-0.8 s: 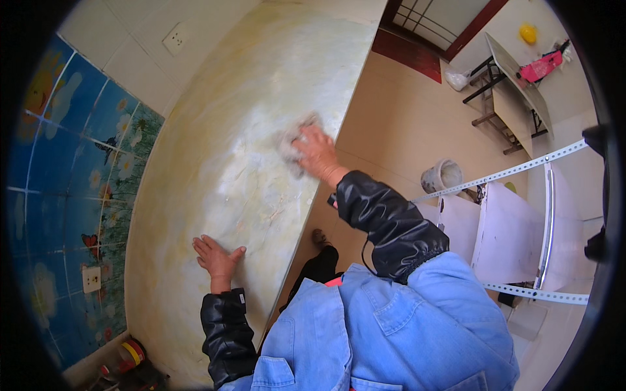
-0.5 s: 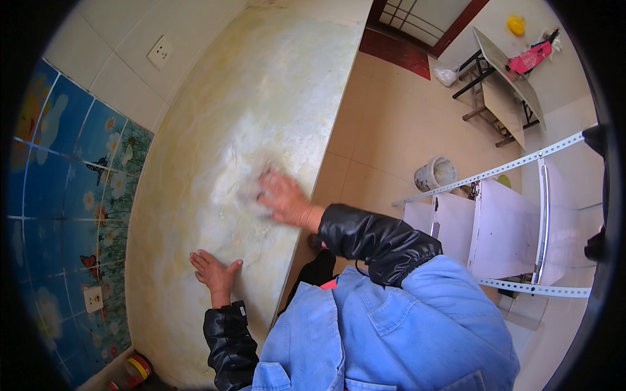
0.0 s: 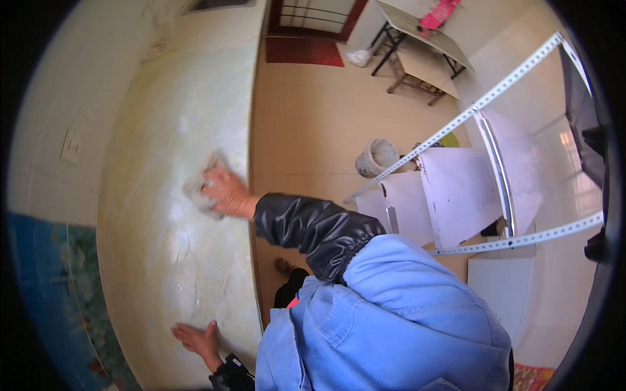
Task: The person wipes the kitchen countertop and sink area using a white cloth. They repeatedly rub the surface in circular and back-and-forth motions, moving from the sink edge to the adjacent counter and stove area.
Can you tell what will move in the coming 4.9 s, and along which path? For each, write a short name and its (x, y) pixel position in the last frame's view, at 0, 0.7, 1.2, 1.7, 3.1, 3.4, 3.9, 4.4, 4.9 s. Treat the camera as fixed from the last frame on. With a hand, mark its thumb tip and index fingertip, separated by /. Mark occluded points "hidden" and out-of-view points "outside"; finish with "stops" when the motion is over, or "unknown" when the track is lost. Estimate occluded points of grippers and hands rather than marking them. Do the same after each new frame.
white cleaning cloth: (205, 186) (206, 173) (206, 154) (199, 156) (222, 105) (221, 107) (220, 106) (198, 137) (231, 105)
left hand: (213, 325)/(175, 324) (203, 320)/(170, 320) (207, 259)/(166, 256) (209, 275)/(166, 271) (208, 267)/(171, 268) (207, 266)/(171, 269) (203, 272)/(176, 282) (207, 247)/(165, 264) (208, 243)/(166, 259)
right hand: (214, 209)/(204, 195) (215, 200)/(205, 187) (213, 174)/(205, 165) (208, 173)/(203, 169) (221, 122)/(219, 117) (221, 125)/(218, 120) (219, 123)/(215, 117) (209, 149)/(199, 141) (236, 94)/(231, 93)

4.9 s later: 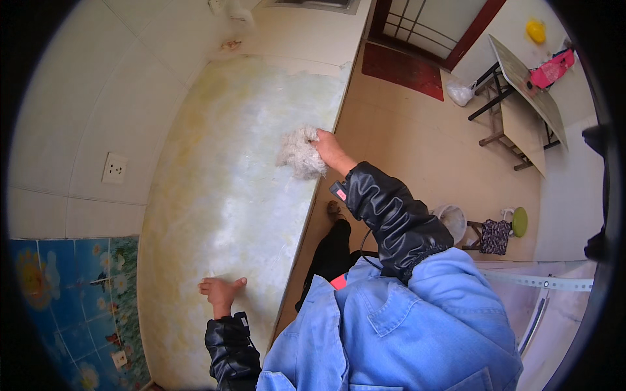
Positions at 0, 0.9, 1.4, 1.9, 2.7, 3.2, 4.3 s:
white cleaning cloth: (301, 153) (286, 156) (294, 155) (288, 146) (268, 127) (283, 134) (256, 183)
right hand: (309, 142)/(305, 137) (281, 150)/(277, 148) (286, 133)/(286, 128) (299, 156)/(289, 133) (270, 141)/(268, 124) (284, 128)/(283, 102) (277, 190)/(264, 184)

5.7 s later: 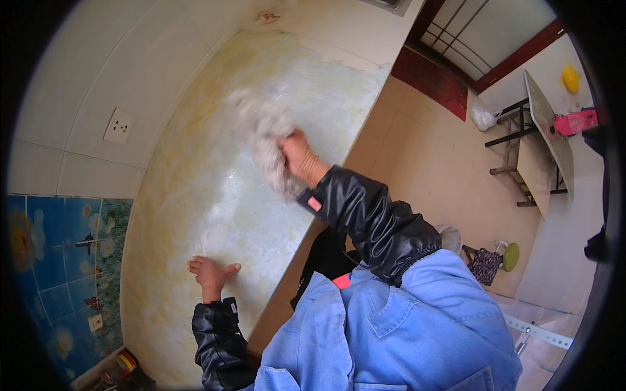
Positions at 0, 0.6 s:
white cleaning cloth: (268, 141) (309, 152)
right hand: (266, 140)/(264, 130) (328, 151)/(320, 142)

